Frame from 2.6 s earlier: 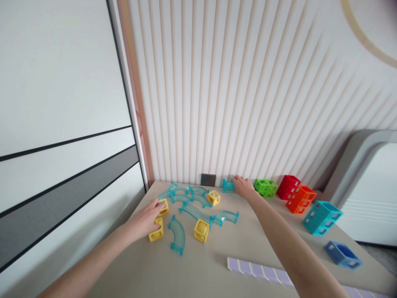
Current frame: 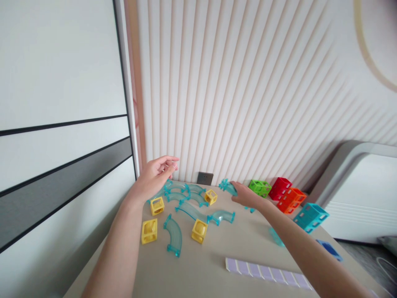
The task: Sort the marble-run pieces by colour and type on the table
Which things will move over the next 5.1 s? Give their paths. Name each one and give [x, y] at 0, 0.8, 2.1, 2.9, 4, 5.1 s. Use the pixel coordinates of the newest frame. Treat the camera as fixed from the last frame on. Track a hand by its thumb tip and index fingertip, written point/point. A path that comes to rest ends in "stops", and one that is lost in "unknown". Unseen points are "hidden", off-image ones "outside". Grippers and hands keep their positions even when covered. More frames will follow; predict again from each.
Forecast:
teal straight track pieces: [236, 193] [191, 187] [187, 196] [185, 194] [196, 198] [196, 198]
pair of green cubes: [255, 187] [255, 187] [255, 187] [255, 187] [255, 187] [243, 189]
green cube: [264, 187] [264, 187] [264, 187] [264, 187] [264, 187] [251, 183]
green cube: [266, 191] [266, 191] [266, 191] [266, 191] [266, 191] [254, 189]
left hand: [179, 164]/[180, 162] [185, 166]/[186, 163] [185, 167]/[187, 166] [185, 168]/[186, 166] [187, 169]/[187, 167] [205, 182]/[205, 180]
right hand: [233, 198]/[226, 186] [194, 188]/[189, 180] [184, 201]/[179, 187] [191, 193]/[189, 190] [208, 183]/[207, 182] [249, 185]/[251, 189]

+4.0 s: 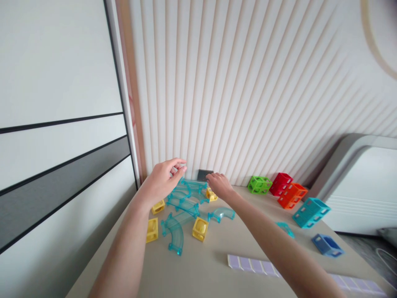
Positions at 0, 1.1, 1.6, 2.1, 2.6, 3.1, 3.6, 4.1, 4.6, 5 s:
pair of green cubes: [255, 185] [252, 186] [228, 205] [217, 223] [216, 226] [212, 229] [211, 231] [212, 233] [210, 233] [204, 228]
green cube: [265, 183] [260, 180] [243, 197] [232, 215] [230, 216] [230, 219] [230, 220] [229, 223] [230, 222] [240, 213]
green cube: [266, 187] [263, 186] [246, 215] [233, 236] [232, 237] [231, 241] [230, 243] [229, 246] [230, 252] [234, 239]
left hand: [187, 167]/[187, 165] [206, 180]/[206, 178] [211, 204]/[211, 192] [205, 218]/[202, 206] [205, 220]/[203, 209] [198, 220]/[199, 207] [201, 222]/[200, 207] [202, 219]/[206, 213] [201, 218]/[203, 207] [195, 216]/[194, 203]
right hand: [209, 181]/[208, 179] [251, 181]/[252, 185] [227, 217]/[230, 210] [226, 223]/[220, 212] [227, 223]/[220, 215] [233, 221]/[223, 212] [231, 219]/[218, 213] [229, 218]/[218, 215] [231, 223]/[224, 210] [242, 217]/[238, 201]

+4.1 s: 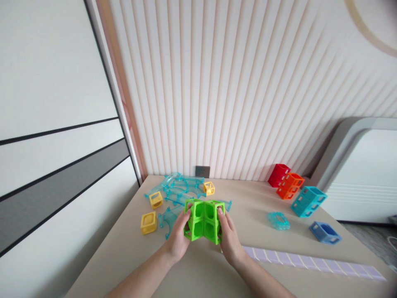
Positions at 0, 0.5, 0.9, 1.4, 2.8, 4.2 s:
pair of green cubes: [195, 219] [193, 219] [188, 215] [160, 186] [154, 182] [156, 180]
green cube: [215, 211] [215, 210] [225, 202] [222, 179] [217, 185] [217, 185]
green cube: [213, 232] [212, 236] [219, 225] [227, 189] hidden [217, 222]
left hand: [191, 209]/[197, 204] [190, 209]/[195, 200] [184, 206]/[186, 196] [161, 176]/[160, 170] [156, 181]/[155, 172] [155, 190]/[158, 182]
right hand: [218, 208]/[211, 206] [217, 211]/[214, 201] [228, 205]/[228, 192] [221, 179]/[222, 174] [208, 212]/[212, 211] [257, 216]/[251, 200]

